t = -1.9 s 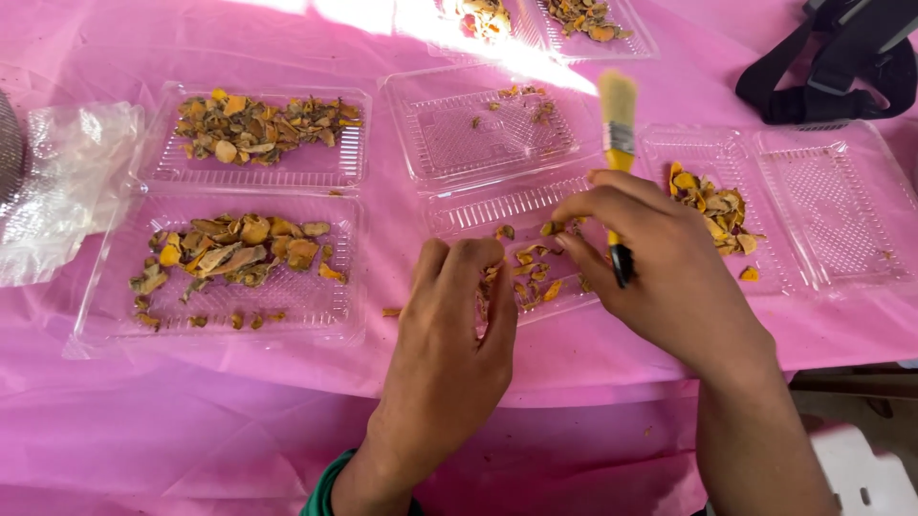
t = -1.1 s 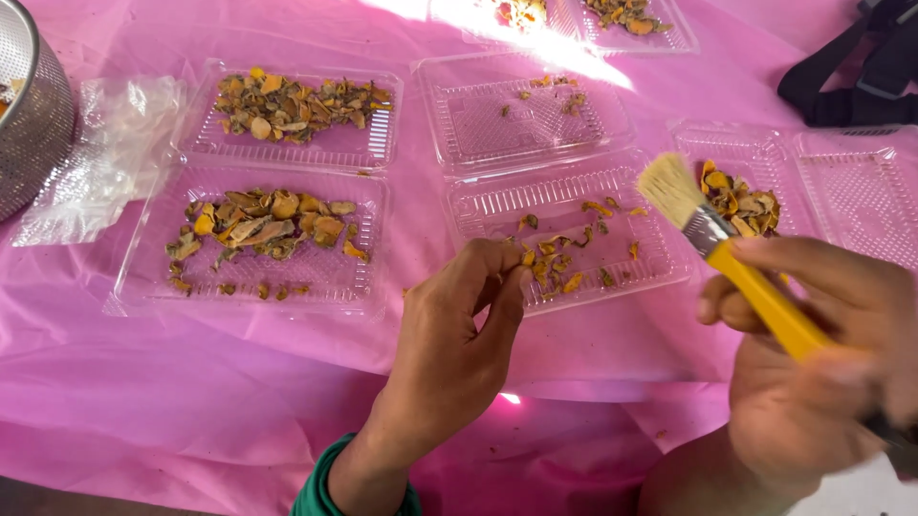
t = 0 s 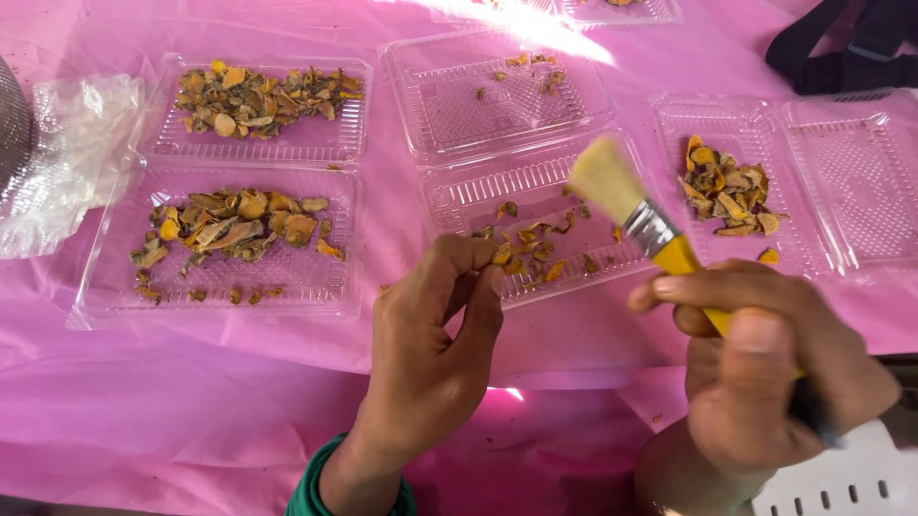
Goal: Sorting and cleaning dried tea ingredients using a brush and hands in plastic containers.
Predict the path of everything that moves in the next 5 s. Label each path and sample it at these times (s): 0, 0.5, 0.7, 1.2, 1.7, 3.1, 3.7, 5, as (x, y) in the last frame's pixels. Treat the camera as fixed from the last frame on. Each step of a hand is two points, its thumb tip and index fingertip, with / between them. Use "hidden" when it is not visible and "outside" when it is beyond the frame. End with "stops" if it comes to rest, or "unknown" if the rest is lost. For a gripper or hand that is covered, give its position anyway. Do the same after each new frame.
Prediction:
yellow-handled paintbrush: (686, 269) (583, 258) (579, 268) (699, 347) (694, 253) (628, 198) (626, 213) (659, 302)
small roundish dried tea slice: (501, 257) (534, 280) (536, 287) (510, 263) (504, 266) (742, 248) stops
long curved dried tea strip: hidden hidden hidden hidden hidden (525, 248) (535, 258) (491, 235)
left hand: (491, 278)/(496, 288) (513, 299)/(523, 269) (514, 307)/(539, 291) (490, 297)/(490, 290) (486, 293)/(487, 292) (478, 276)/(494, 237) (510, 272)/(516, 265) (472, 278)/(462, 289)
right hand: (739, 322)/(669, 288) (544, 292)/(553, 277) (549, 297)/(552, 282) (810, 410)/(740, 339) (723, 294)/(692, 264) (603, 258)/(560, 226) (570, 255)/(558, 252) (798, 397)/(685, 304)

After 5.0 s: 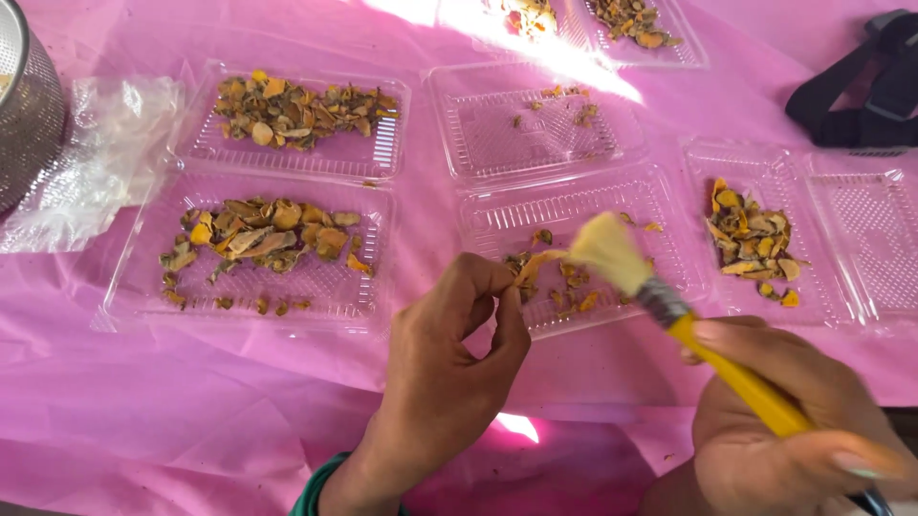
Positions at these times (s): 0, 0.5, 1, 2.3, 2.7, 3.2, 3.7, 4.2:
yellow-handled paintbrush: (703, 341) (728, 389) (704, 337) (704, 367) (719, 329) (700, 390) (734, 376) (704, 377)
long curved dried tea strip: (536, 262) (537, 266) (544, 275) (554, 313) (566, 303) (566, 296) (566, 290) hidden
left hand: (511, 303)/(503, 314) (507, 311)/(510, 314) (508, 310)/(508, 314) (538, 334)/(537, 357) (530, 325)/(529, 354) (535, 325)/(544, 333) (533, 321)/(541, 333) (525, 336)/(531, 349)
right hand: (860, 450)/(724, 344) (806, 391)/(821, 441) (761, 381)/(766, 366) (751, 408)/(756, 350) (751, 399)/(758, 346) (757, 452)/(752, 382) (748, 412)/(734, 379) (778, 407)/(760, 356)

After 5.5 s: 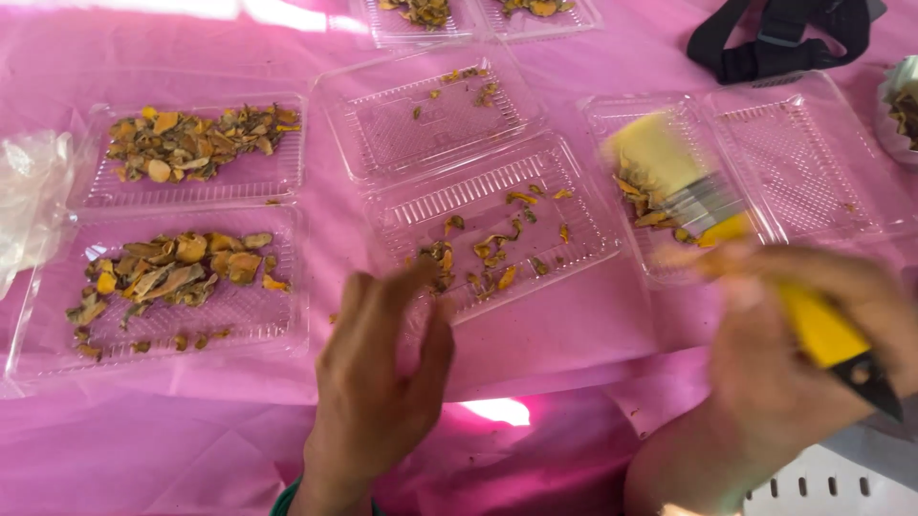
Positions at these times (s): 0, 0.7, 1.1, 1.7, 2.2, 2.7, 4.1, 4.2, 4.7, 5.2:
yellow-handled paintbrush: (746, 255) (617, 192) (529, 175) (550, 233) (557, 336) (620, 295) (741, 164) (725, 170) (462, 203) (462, 200)
small yellow dried tea sliver: hidden hidden (470, 256) (470, 287) (431, 267) (445, 284) (686, 183) (670, 178) (695, 247) (695, 247)
left hand: (444, 318)/(440, 272) (395, 286)/(399, 246) (406, 293)/(415, 276) (453, 301)/(461, 308) (428, 292)/(430, 298) (422, 304)/(429, 315) (414, 285)/(408, 270) (410, 280)/(397, 250) (388, 285)/(387, 246) (390, 283)/(403, 273)
right hand: (822, 321)/(742, 271) (589, 231)/(552, 207) (479, 258)/(471, 249) (488, 300)/(487, 279) (716, 442)/(607, 404) (727, 363)/(650, 321) (688, 175)/(704, 171) (683, 178)/(679, 175) (430, 267)/(408, 244) (438, 267)/(410, 253)

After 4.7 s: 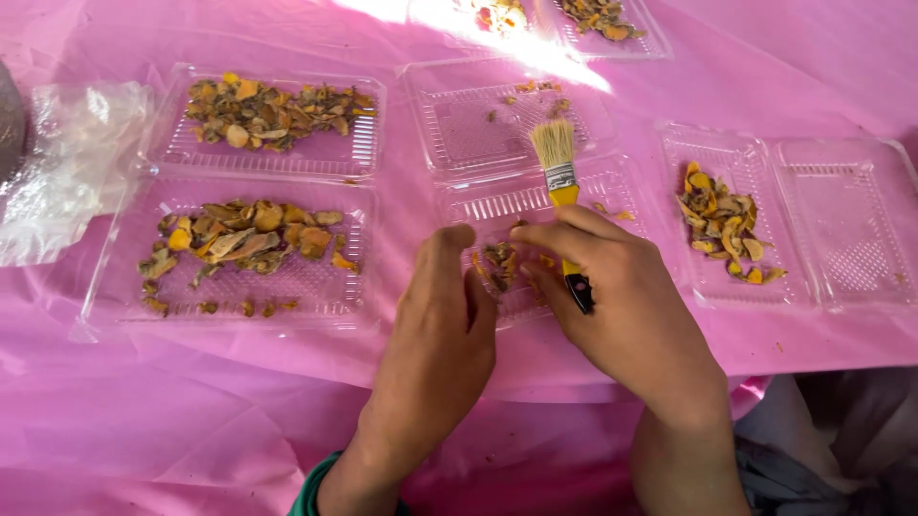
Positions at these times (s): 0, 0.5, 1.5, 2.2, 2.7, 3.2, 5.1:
yellow-handled paintbrush: (567, 208) (567, 205) (537, 191) (540, 204) (575, 243) (574, 265) (697, 455)
curled brown dried tea piece: hidden hidden hidden hidden (517, 263) (540, 294) (559, 318)
left hand: (476, 277)/(479, 239) (479, 275)/(492, 267) (471, 292)/(488, 246) (479, 282)/(498, 271) (518, 296)/(523, 295) (523, 305)/(536, 302) (534, 336)/(547, 340)
right hand: (524, 264)/(505, 240) (528, 266)/(506, 248) (532, 276)/(489, 239) (532, 285)/(502, 267) (544, 288)/(534, 270) (549, 303)/(545, 264) (770, 490)/(710, 447)

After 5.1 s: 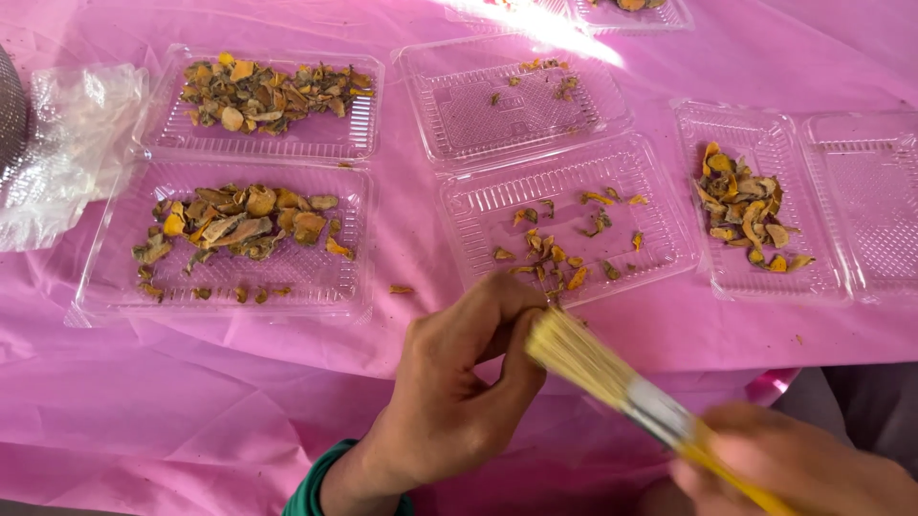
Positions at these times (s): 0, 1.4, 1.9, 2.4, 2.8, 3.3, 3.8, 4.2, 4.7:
yellow-handled paintbrush: (703, 451) (841, 220) (623, 196) (615, 215) (696, 289) (707, 395) (631, 310) (843, 200) (568, 216)
curled brown dried tea piece: (552, 305) (758, 195) hidden hidden hidden hidden hidden hidden hidden
narrow orange dried tea piece: (577, 278) (577, 278) (565, 275) (545, 283) (520, 276) (535, 284) (581, 322) hidden hidden
left hand: (526, 324)/(538, 328) (492, 276)/(485, 227) (485, 274)/(488, 235) (530, 308)/(544, 289) (506, 303)/(501, 306) (512, 295)/(509, 309) (564, 331)/(586, 323) (492, 268)/(485, 229) (476, 269)/(490, 245)
right hand: (781, 492)/(718, 443) (793, 211)/(764, 194) (595, 278)/(557, 254) (559, 290)/(562, 285) (723, 368)/(661, 320) (781, 463)/(723, 392) (584, 334)/(611, 311) (802, 191)/(803, 192) (521, 285)/(504, 269)

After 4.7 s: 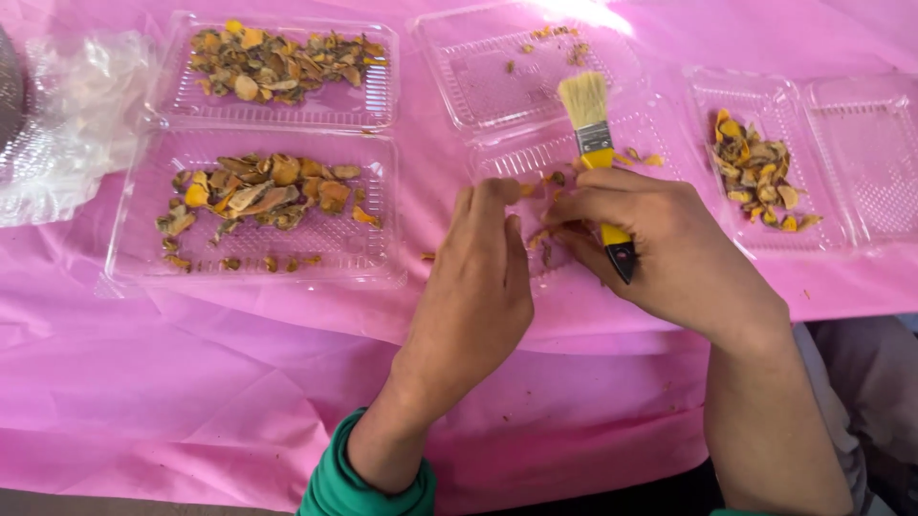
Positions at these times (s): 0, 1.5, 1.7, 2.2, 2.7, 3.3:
yellow-handled paintbrush: (602, 172) (616, 149) (623, 160) (718, 115) (840, 152) (761, 162)
tiny orange dried tea fragment: hidden (553, 208) (551, 212) (632, 157) hidden hidden
left hand: (513, 227)/(525, 203) (524, 226)/(532, 235) (548, 229)/(550, 220) (517, 218)/(520, 220) (522, 216)/(520, 187) (504, 225)/(506, 175)
right hand: (554, 243)/(539, 227) (563, 211)/(556, 204) (565, 208)/(560, 208) (640, 156)/(644, 151) (881, 163)/(825, 172) (791, 93)/(744, 147)

